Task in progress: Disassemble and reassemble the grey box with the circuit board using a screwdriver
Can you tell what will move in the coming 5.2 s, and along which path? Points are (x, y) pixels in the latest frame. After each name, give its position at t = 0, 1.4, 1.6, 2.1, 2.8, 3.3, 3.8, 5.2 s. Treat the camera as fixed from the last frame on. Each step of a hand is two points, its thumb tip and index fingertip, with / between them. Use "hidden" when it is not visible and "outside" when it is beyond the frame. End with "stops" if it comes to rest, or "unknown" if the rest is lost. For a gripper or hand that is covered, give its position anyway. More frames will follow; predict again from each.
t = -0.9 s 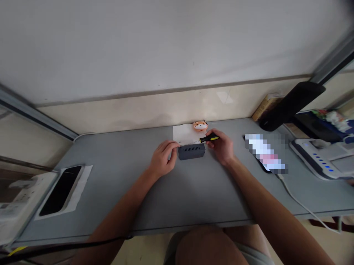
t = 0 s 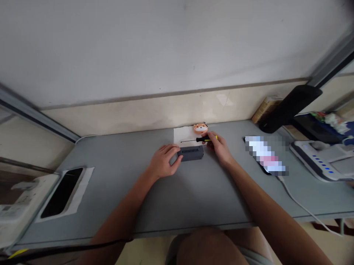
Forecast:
black and yellow screwdriver: (201, 139) (218, 138) (219, 137) (219, 136) (224, 135) (221, 136) (226, 136) (214, 137)
left hand: (180, 155)/(181, 154) (188, 156)/(195, 148) (188, 156)/(196, 149) (191, 159)/(200, 147) (180, 153)/(185, 144) (181, 160)/(182, 148) (182, 159)/(183, 147) (179, 157)/(179, 149)
right hand: (206, 131)/(202, 138) (227, 123)/(224, 133) (228, 123)/(225, 133) (227, 123)/(224, 133) (231, 125)/(228, 133) (232, 124)/(228, 134) (236, 125)/(229, 134) (222, 127)/(221, 133)

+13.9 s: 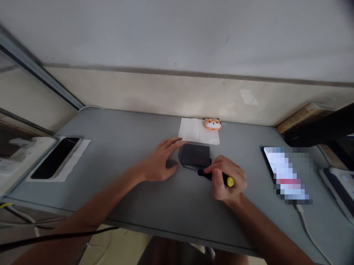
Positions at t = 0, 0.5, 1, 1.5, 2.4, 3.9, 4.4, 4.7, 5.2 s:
grey box with circuit board: (195, 155) (195, 155) (195, 155) (195, 155) (196, 155) (182, 160) (184, 160) stops
black and yellow screwdriver: (207, 174) (206, 171) (210, 166) (221, 154) (231, 145) (220, 144) (220, 153) (217, 155) (217, 154)
left hand: (176, 165)/(187, 142) (176, 167)/(187, 147) (179, 171)/(182, 161) (186, 149)/(184, 155) (191, 149)/(191, 140) (188, 149)/(192, 149) (187, 144)/(191, 149) (184, 146)/(190, 152) (190, 155)/(194, 161)
right hand: (214, 167)/(207, 177) (212, 162)/(206, 174) (221, 154)/(210, 167) (237, 142)/(225, 152) (246, 134)/(239, 142) (233, 126)/(221, 142) (227, 133)/(221, 149) (223, 136)/(217, 152) (224, 137)/(219, 151)

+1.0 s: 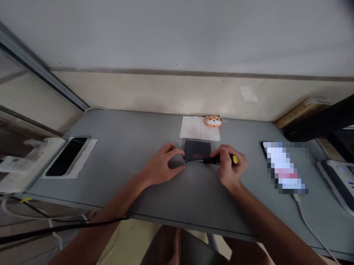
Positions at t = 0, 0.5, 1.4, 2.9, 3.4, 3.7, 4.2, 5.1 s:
grey box with circuit board: (197, 151) (197, 151) (198, 151) (185, 156) (186, 155) stops
black and yellow screwdriver: (211, 160) (222, 149) (231, 141) (220, 140) (220, 148) stops
left hand: (182, 166)/(184, 157) (188, 145)/(186, 151) (192, 145)/(193, 137) (190, 145)/(193, 146) (189, 141)/(193, 146) (186, 143)/(192, 148) (192, 151)/(196, 156) (193, 153)/(198, 156)
right hand: (221, 149)/(211, 161) (236, 137)/(225, 147) (245, 130)/(238, 138) (232, 123)/(221, 138) (227, 129)/(221, 145) (223, 133)/(218, 148) stops

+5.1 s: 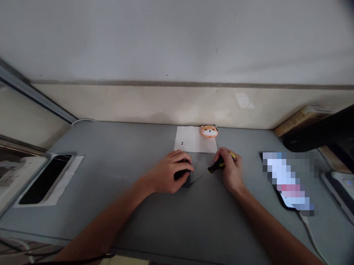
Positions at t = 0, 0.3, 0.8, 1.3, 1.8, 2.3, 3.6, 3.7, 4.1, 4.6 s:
grey box with circuit board: (183, 173) (183, 174) (179, 171) (179, 171) (181, 175) (186, 179) (191, 170) stops
black and yellow screwdriver: (215, 166) (221, 163) (226, 157) (223, 158) (225, 157) (236, 173) (237, 169) (237, 169) (222, 174) (221, 173)
left hand: (187, 171)/(193, 174) (193, 183)/(195, 176) (186, 150)/(188, 152) (189, 141)/(187, 142) (180, 180)/(191, 159) (175, 194)/(180, 166) (183, 179)/(189, 156) (183, 179)/(189, 156) (184, 179)/(189, 156) (184, 182)/(191, 157)
right hand: (220, 147)/(216, 163) (228, 145)/(223, 158) (238, 141)/(233, 151) (235, 141)/(227, 153) (238, 142)/(231, 151) (242, 152)/(240, 168) (246, 154)/(239, 169) (249, 155)/(238, 168) (230, 161)/(224, 176) (230, 160)/(224, 176)

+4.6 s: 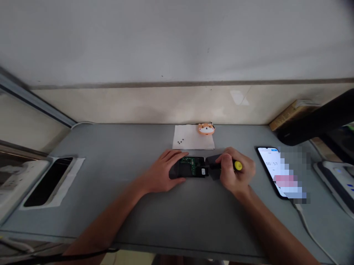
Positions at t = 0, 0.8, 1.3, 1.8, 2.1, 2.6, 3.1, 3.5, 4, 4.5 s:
black and yellow screwdriver: (217, 166) (214, 161) (215, 152) (211, 143) (213, 146) (220, 142) (217, 142) (211, 143) (212, 144) (217, 142)
left hand: (184, 178)/(189, 154) (185, 177)/(191, 164) (188, 178)/(195, 165) (199, 177)/(195, 168) stops
right hand: (225, 153)/(220, 168) (219, 149)/(219, 159) (225, 143)/(213, 143) (217, 125)/(208, 131) (222, 130)/(217, 140) (232, 123)/(221, 135) (237, 119)/(219, 134) (224, 122)/(212, 133) (222, 127)/(218, 136) (222, 128)/(220, 139)

